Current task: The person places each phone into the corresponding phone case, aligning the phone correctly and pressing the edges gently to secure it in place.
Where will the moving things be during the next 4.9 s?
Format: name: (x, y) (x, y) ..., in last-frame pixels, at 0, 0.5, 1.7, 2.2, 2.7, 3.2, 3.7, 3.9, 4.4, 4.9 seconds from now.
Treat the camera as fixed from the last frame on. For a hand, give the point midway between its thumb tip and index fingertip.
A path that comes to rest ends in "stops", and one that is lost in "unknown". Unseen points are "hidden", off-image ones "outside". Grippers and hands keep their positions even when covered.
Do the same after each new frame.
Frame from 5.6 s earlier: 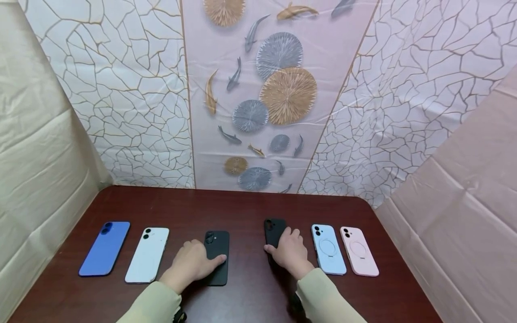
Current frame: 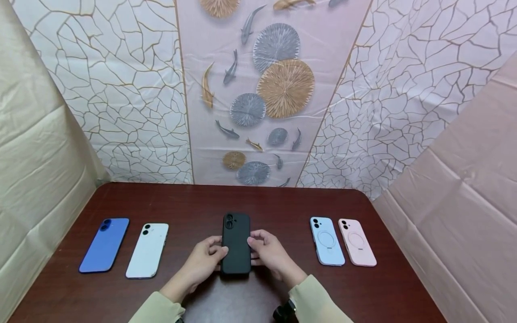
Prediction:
black phone case: (236, 243) (240, 251) (235, 253) (233, 249) (236, 244) (237, 239) (235, 236) (232, 233) stops
right hand: (253, 235) (255, 231) (250, 233) (246, 241) (249, 236) (251, 233) (248, 238) (245, 241) (244, 245) (244, 247)

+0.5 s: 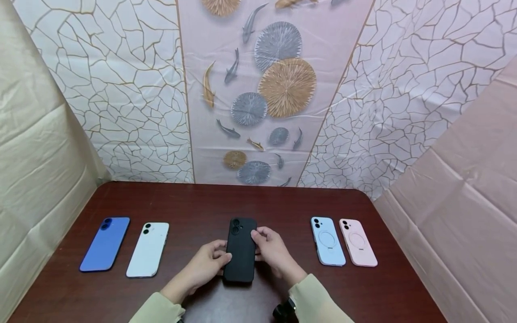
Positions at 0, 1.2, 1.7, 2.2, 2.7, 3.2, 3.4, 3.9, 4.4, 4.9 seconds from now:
black phone case: (241, 250) (236, 252) (233, 249) (236, 244) (238, 239) (235, 235) (233, 233) stops
left hand: (238, 246) (233, 235) (231, 234) (237, 246) (238, 249) (235, 244) (233, 241) stops
right hand: (256, 230) (250, 233) (247, 241) (250, 235) (252, 232) (249, 237) (246, 240) (244, 245) stops

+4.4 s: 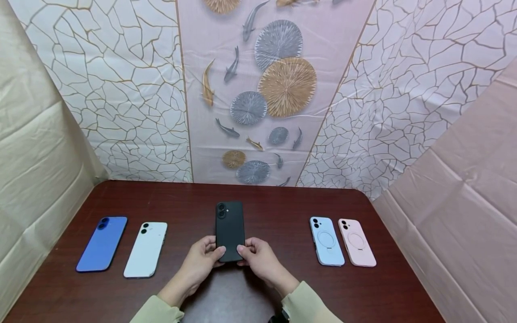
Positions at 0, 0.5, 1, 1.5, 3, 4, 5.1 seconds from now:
black phone case: (230, 231) (228, 233) (237, 240) (237, 241) (226, 248) (229, 248) (233, 247)
left hand: (231, 241) (229, 242) (239, 253) (241, 258) (222, 234) (228, 243) (230, 244)
right hand: (243, 247) (242, 246) (249, 236) (248, 236) (241, 245) (244, 247) (245, 247)

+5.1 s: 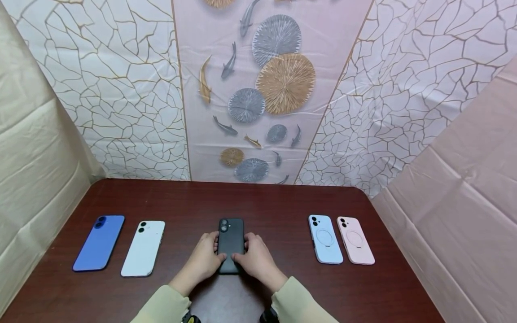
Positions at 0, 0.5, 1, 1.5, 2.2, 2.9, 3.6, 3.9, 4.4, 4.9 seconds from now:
white phone: (144, 248) (144, 248) (144, 248) (144, 248) (144, 248) (144, 248) (146, 248) (146, 248) (150, 248) (156, 246)
left hand: (228, 242) (229, 241) (230, 248) (231, 248) (197, 235) (156, 240) (154, 244) (154, 246) (157, 244) (164, 242)
right hand: (243, 245) (244, 244) (244, 245) (243, 244) (277, 227) (332, 234) (332, 240) (331, 239) (331, 237) (331, 234)

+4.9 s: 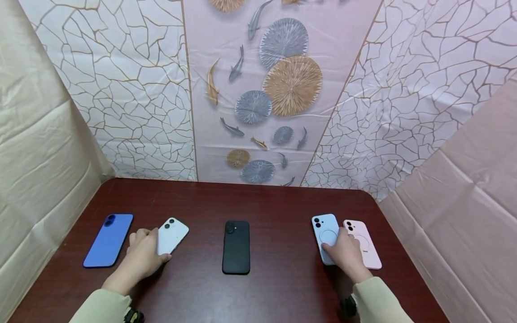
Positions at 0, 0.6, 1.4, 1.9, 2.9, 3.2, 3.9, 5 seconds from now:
white phone: (162, 245) (160, 246) (164, 254) (186, 247) (224, 245) (225, 246) (229, 248) (235, 250)
light blue phone case with ring: (329, 239) (327, 237) (326, 236) (293, 236) (248, 241) (248, 243) (242, 247) (239, 249)
left hand: (170, 241) (169, 237) (168, 237) (188, 234) (223, 234) (223, 233) (225, 236) (229, 238)
right hand: (337, 237) (340, 227) (336, 226) (306, 226) (263, 232) (261, 234) (255, 238) (252, 239)

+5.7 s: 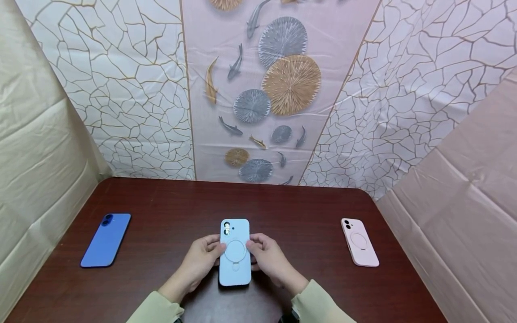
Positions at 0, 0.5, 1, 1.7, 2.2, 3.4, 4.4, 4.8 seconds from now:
light blue phone case with ring: (235, 252) (236, 253) (238, 258) (238, 259) (238, 262) (234, 267) (238, 257) (240, 259)
left hand: (231, 239) (231, 239) (235, 243) (236, 244) (235, 236) (232, 235) (238, 241) (240, 248)
right hand: (251, 239) (252, 236) (256, 229) (257, 231) (256, 233) (249, 235) (255, 229) (255, 230)

